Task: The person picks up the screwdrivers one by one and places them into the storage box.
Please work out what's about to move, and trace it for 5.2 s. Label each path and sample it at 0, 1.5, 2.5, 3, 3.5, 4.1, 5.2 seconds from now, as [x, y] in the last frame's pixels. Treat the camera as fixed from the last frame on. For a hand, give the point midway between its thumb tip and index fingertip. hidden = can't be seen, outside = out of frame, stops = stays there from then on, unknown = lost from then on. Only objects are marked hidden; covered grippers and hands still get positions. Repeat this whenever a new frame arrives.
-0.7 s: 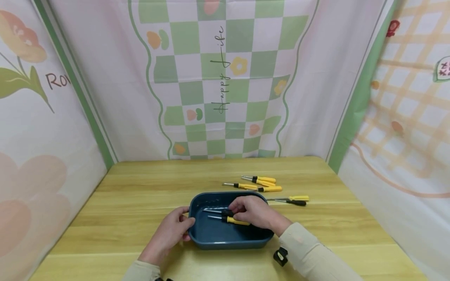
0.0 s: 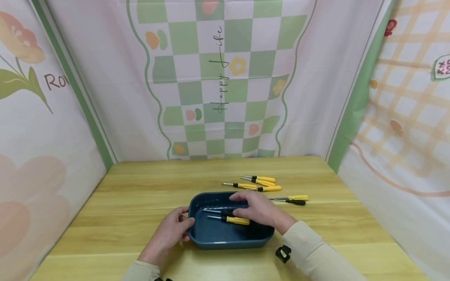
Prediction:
right hand: [241, 205] [266, 185] [286, 180] [293, 183] [296, 190] [299, 197] [301, 200]

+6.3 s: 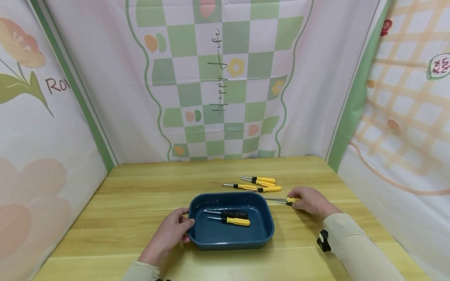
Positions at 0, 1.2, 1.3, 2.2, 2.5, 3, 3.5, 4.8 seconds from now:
long yellow-handled screwdriver: [290, 200] [290, 200] [290, 200] [286, 193] [284, 189] [279, 186] [268, 189] [243, 207]
right hand: [300, 202] [300, 201] [300, 200] [297, 193] [295, 189] [288, 186] [279, 187] [255, 205]

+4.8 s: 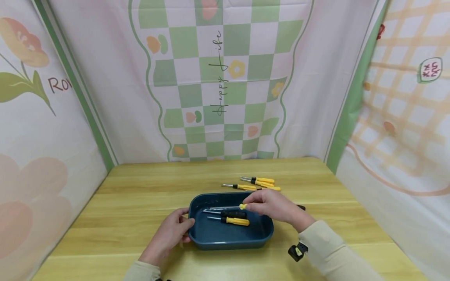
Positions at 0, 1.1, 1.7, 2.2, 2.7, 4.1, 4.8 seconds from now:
long yellow-handled screwdriver: [242, 206] [233, 221] [232, 221] [231, 222] [232, 223] [232, 228] [232, 228]
right hand: [254, 205] [247, 219] [246, 220] [244, 222] [244, 223] [244, 219] [244, 207]

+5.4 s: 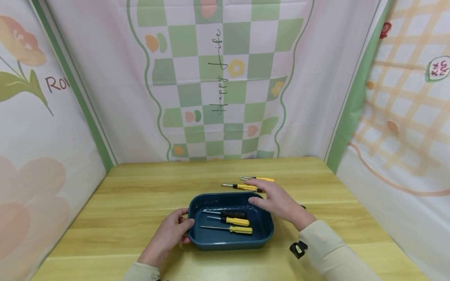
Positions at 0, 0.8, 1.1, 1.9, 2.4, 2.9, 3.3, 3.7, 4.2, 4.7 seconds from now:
small black-handled screwdriver: [303, 207] [303, 207] [303, 207] [303, 207] [303, 207] [303, 207] [287, 208] [288, 207] [288, 204] [284, 199]
right hand: [255, 191] [274, 181] [280, 181] [290, 190] [293, 197] [296, 204] [298, 206] [299, 209] [298, 208] [293, 203]

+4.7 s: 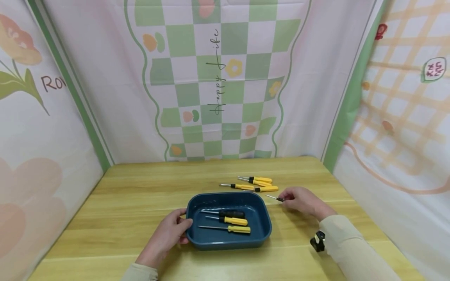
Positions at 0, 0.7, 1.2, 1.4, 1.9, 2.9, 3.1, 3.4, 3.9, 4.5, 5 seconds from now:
small black-handled screwdriver: [281, 199] [273, 194] [264, 190] [259, 190] [249, 192] [235, 203] [234, 205] [232, 209] [231, 213] [232, 220] [232, 220]
right hand: [290, 202] [283, 195] [274, 190] [271, 191] [260, 194] [245, 203] [244, 205] [243, 208] [241, 212] [241, 216] [242, 217]

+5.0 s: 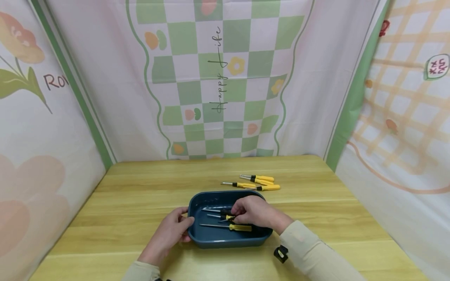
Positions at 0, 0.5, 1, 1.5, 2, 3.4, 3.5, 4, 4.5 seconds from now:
right hand: [243, 218] [243, 218] [244, 216] [243, 216] [241, 212] [254, 184] [255, 183] [261, 179] [268, 177]

